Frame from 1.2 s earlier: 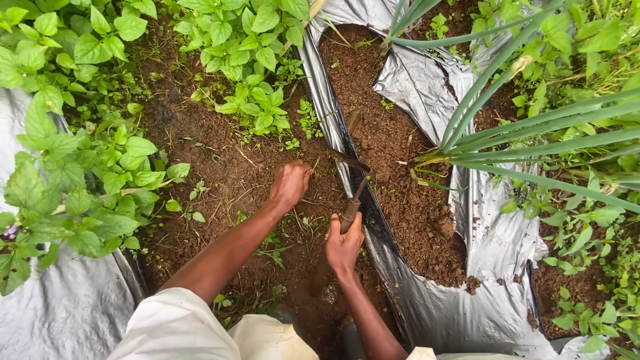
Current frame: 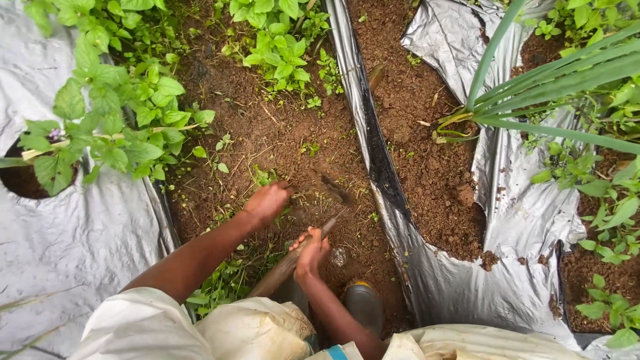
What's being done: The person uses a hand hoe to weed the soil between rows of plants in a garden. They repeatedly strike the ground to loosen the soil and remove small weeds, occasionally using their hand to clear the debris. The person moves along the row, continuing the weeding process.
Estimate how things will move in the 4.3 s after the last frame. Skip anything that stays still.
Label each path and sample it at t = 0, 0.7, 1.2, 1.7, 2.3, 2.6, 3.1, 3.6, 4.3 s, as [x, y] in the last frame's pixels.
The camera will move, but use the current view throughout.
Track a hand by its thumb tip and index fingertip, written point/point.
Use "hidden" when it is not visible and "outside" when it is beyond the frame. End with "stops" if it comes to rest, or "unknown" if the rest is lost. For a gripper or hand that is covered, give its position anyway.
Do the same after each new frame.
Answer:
hand hoe with wooden handle: [314, 238] [348, 225] [363, 223] [337, 223] [283, 224] [286, 188] [271, 200] [253, 191] [266, 134]
left hand: [285, 212]/[290, 201] [319, 212]/[310, 205] [329, 193]/[330, 194] [284, 204]/[280, 210] [260, 227]/[258, 212] [234, 262]/[231, 266] [181, 228]/[186, 217] [199, 191]/[178, 156] [227, 185]/[224, 178]
right hand: [309, 228]/[308, 230] [342, 219]/[342, 215] [355, 215]/[358, 213] [331, 216]/[335, 217] [279, 211]/[277, 213] [281, 175]/[280, 177] [264, 186]/[267, 190] [251, 204]/[251, 208] [254, 121]/[258, 130]

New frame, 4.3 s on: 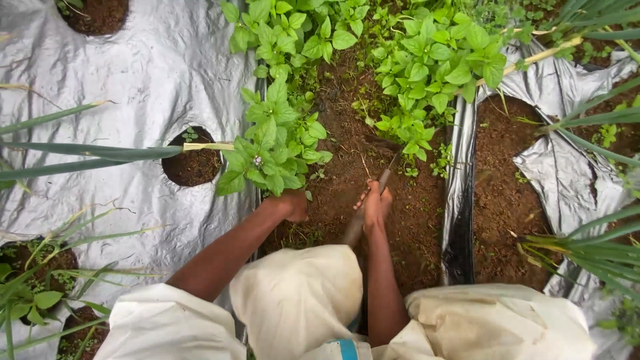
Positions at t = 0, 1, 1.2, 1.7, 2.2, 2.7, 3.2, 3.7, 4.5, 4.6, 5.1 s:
hand hoe with wooden handle: [374, 195] [359, 208] [344, 216] [356, 219] [363, 217] [370, 187] [364, 195] [351, 211] [366, 218] [367, 218] [382, 213]
left hand: [310, 216]/[306, 206] [331, 194]/[325, 186] [334, 192]/[327, 185] [360, 169]/[350, 166] [333, 207]/[336, 212] [353, 191]/[342, 184] [358, 190]/[350, 183] [347, 186]/[338, 183] [332, 191]/[330, 192] [325, 210]/[323, 210] [349, 140]/[327, 130]
right hand: [369, 182]/[367, 189] [360, 199]/[357, 203] [342, 208]/[337, 211] [350, 214]/[346, 216] [364, 205]/[362, 206] [371, 174]/[372, 181] [365, 184]/[361, 189] [351, 203]/[346, 207] [366, 206]/[364, 208] [368, 206]/[366, 208] [379, 203]/[378, 207]

